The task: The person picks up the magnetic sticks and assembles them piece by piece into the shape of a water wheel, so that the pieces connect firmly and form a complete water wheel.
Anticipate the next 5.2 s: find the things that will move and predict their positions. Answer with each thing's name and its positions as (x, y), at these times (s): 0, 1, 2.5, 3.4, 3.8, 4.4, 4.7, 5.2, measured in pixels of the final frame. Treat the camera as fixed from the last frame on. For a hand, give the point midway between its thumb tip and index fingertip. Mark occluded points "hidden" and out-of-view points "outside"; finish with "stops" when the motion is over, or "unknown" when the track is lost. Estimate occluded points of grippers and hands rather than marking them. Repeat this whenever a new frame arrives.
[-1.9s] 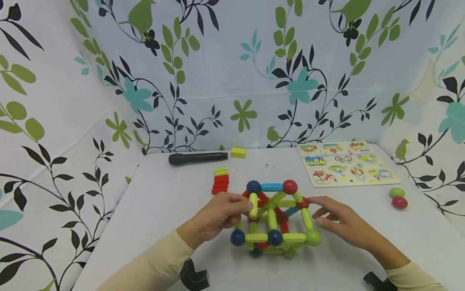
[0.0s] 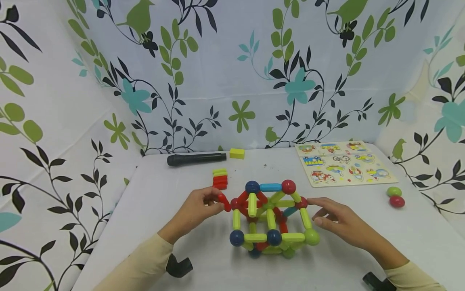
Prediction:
red magnetic stick: (225, 203) (259, 228) (265, 230) stops
red magnetic ball: (397, 202) (397, 202) hidden (388, 200) (322, 187) (255, 224) stops
left hand: (221, 203) (255, 227) (236, 227) (235, 238) stops
right hand: (304, 209) (304, 210) (373, 187) (378, 199) (318, 189) (250, 231) stops

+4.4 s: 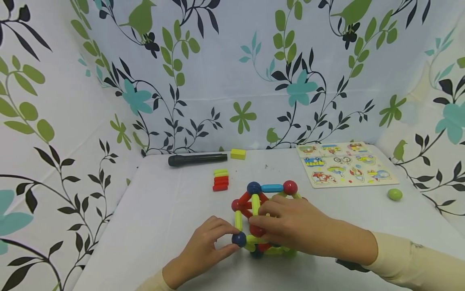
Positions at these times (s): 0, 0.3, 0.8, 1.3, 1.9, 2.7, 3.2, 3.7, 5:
red magnetic stick: (220, 188) (220, 188) (220, 188) (220, 188) (220, 188) (222, 189) (218, 198) (234, 212) (249, 232)
left hand: (237, 239) (237, 239) (237, 240) (238, 240) (237, 239) (216, 194) (213, 201) (231, 215) (245, 233)
right hand: (252, 234) (251, 233) (249, 234) (249, 234) (292, 211) (308, 223) (304, 228) stops

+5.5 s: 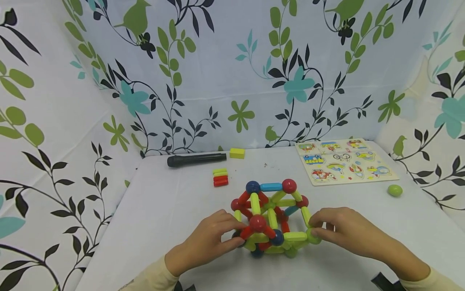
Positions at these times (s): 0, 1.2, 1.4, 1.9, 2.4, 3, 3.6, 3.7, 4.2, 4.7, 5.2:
magnetic stick-and-ball structure: (274, 219) (274, 219) (274, 219) (274, 219) (274, 219) (271, 220) (252, 226) stops
red magnetic stick: (247, 231) (247, 232) (248, 232) (220, 244) stops
left hand: (243, 235) (242, 235) (239, 228) (227, 199) (242, 234) (240, 238) (220, 244) stops
right hand: (304, 232) (304, 230) (303, 230) (304, 230) (303, 219) (299, 221) (283, 226) (281, 226) (272, 188) (230, 179) (217, 189)

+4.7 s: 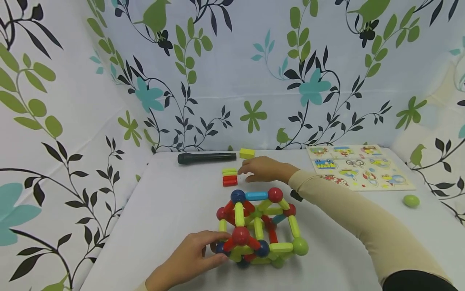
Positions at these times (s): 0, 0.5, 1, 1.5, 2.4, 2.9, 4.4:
red magnetic stick: (230, 184) (229, 183) (231, 183) (256, 169) (294, 198) (285, 219) (284, 212)
right hand: (239, 180) (226, 188) (228, 187) (251, 174) (286, 199) (277, 219) (243, 177)

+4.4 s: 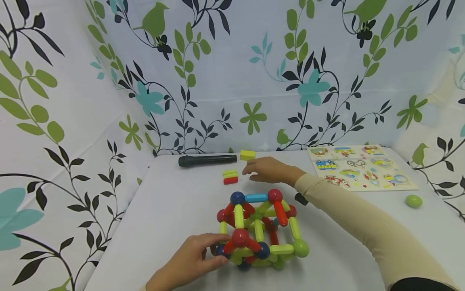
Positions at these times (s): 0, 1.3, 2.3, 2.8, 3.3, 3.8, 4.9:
red magnetic stick: (231, 180) (230, 181) (270, 165) (296, 179) (287, 209) (266, 247) (273, 244)
right hand: (244, 179) (229, 184) (266, 168) (292, 183) (283, 213) (270, 253) (349, 172)

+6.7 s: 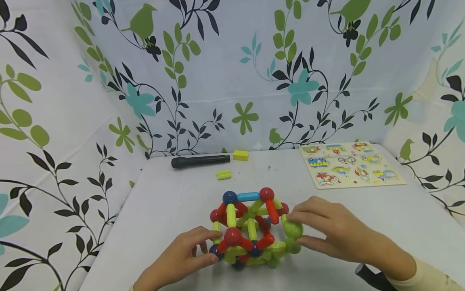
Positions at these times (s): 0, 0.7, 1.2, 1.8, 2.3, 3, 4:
green magnetic ball: (293, 229) (276, 233) stops
right hand: (287, 229) (268, 234) (267, 232) (266, 232) (270, 216) (227, 177) (219, 181)

